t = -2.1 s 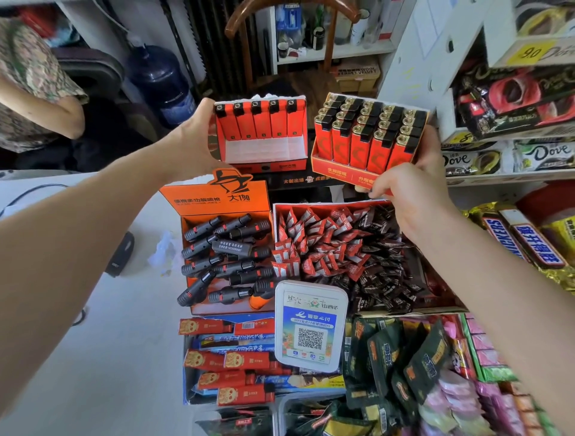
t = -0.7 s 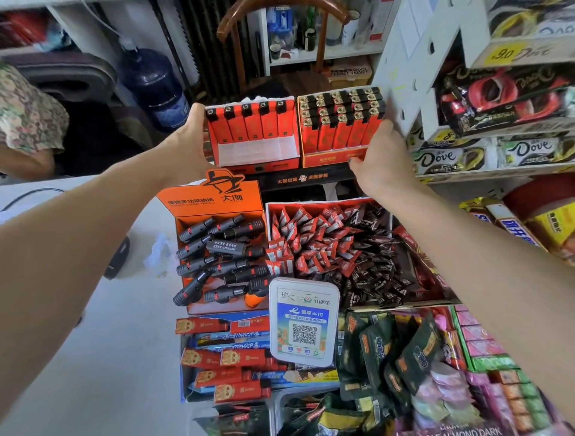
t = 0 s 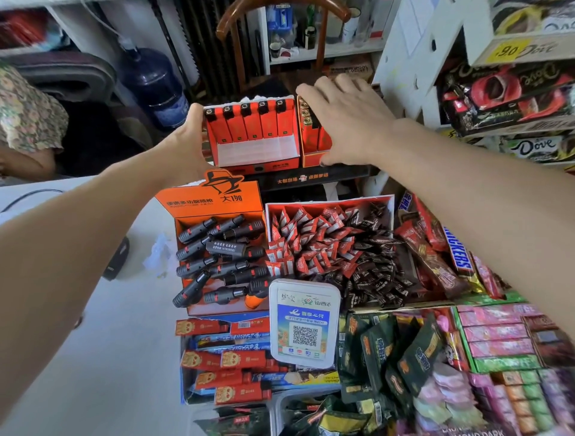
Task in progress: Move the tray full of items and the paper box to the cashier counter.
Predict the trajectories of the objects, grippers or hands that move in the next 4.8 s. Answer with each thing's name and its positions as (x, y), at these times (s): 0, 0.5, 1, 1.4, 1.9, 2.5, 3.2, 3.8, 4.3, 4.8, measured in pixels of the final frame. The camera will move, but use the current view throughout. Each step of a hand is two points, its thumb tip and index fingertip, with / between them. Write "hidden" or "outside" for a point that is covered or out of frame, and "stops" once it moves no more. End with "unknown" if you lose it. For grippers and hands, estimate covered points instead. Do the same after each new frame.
orange paper box of gold-topped lighters: (314, 130) (314, 130) (313, 129) (316, 124) (359, 145) (359, 145) hidden hidden hidden hidden
left hand: (236, 172)/(216, 129) (234, 177)/(213, 131) (233, 178)/(215, 127) (204, 139)/(176, 97) (372, 362)/(372, 338) outside outside outside outside outside
right hand: (329, 168)/(307, 91) (331, 166)/(311, 97) (333, 159)/(313, 77) (316, 134)/(322, 87) (472, 343)/(467, 291) outside outside outside outside outside

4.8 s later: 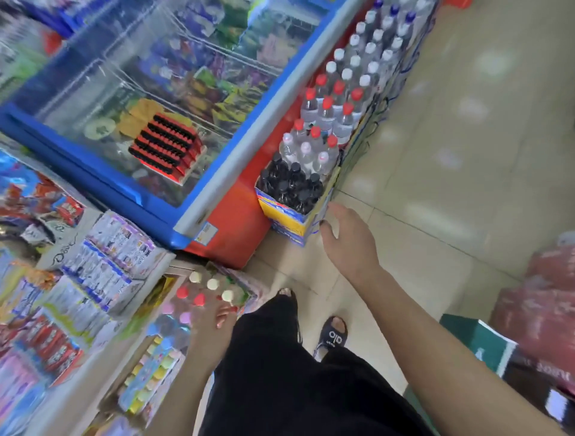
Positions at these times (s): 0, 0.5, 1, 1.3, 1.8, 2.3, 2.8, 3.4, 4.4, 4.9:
tray of red and black lighters: (167, 147) (167, 147) (167, 147) (169, 148) (168, 147) (166, 147) (143, 227) outside outside outside
left hand: (236, 311)/(237, 306) (184, 187)/(183, 184) (189, 180)/(143, 169) (186, 171)/(146, 163) (185, 165)/(148, 159) (184, 169)/(138, 159) (185, 244)/(107, 255) outside outside outside
right hand: (326, 223)/(330, 208) (298, 185)/(300, 174) (215, 146)/(205, 115) (210, 157)/(175, 119) (195, 157)/(166, 121) (197, 155)/(159, 123) (186, 218)/(124, 206) outside outside outside

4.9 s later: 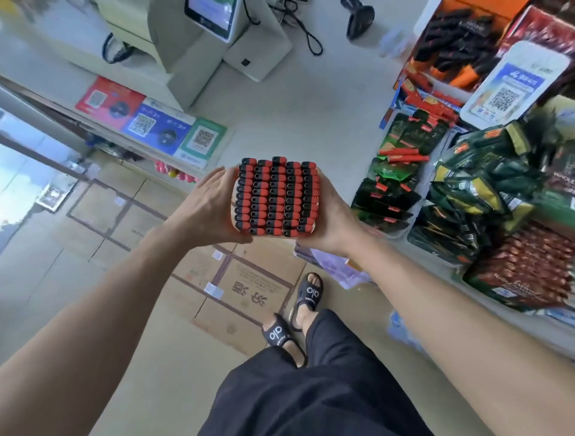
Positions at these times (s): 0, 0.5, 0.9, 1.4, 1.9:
tray of red and black lighters: (277, 198) (283, 162) (298, 150) (318, 148) (341, 145)
left hand: (255, 240)/(248, 174) (258, 191)/(267, 136) (275, 172)/(291, 129) (297, 168)/(312, 125) (322, 169)/(330, 125)
right hand: (289, 233)/(295, 175) (289, 190)/(306, 148) (291, 169)/(324, 139) (317, 185)/(337, 188) (328, 178)/(337, 181)

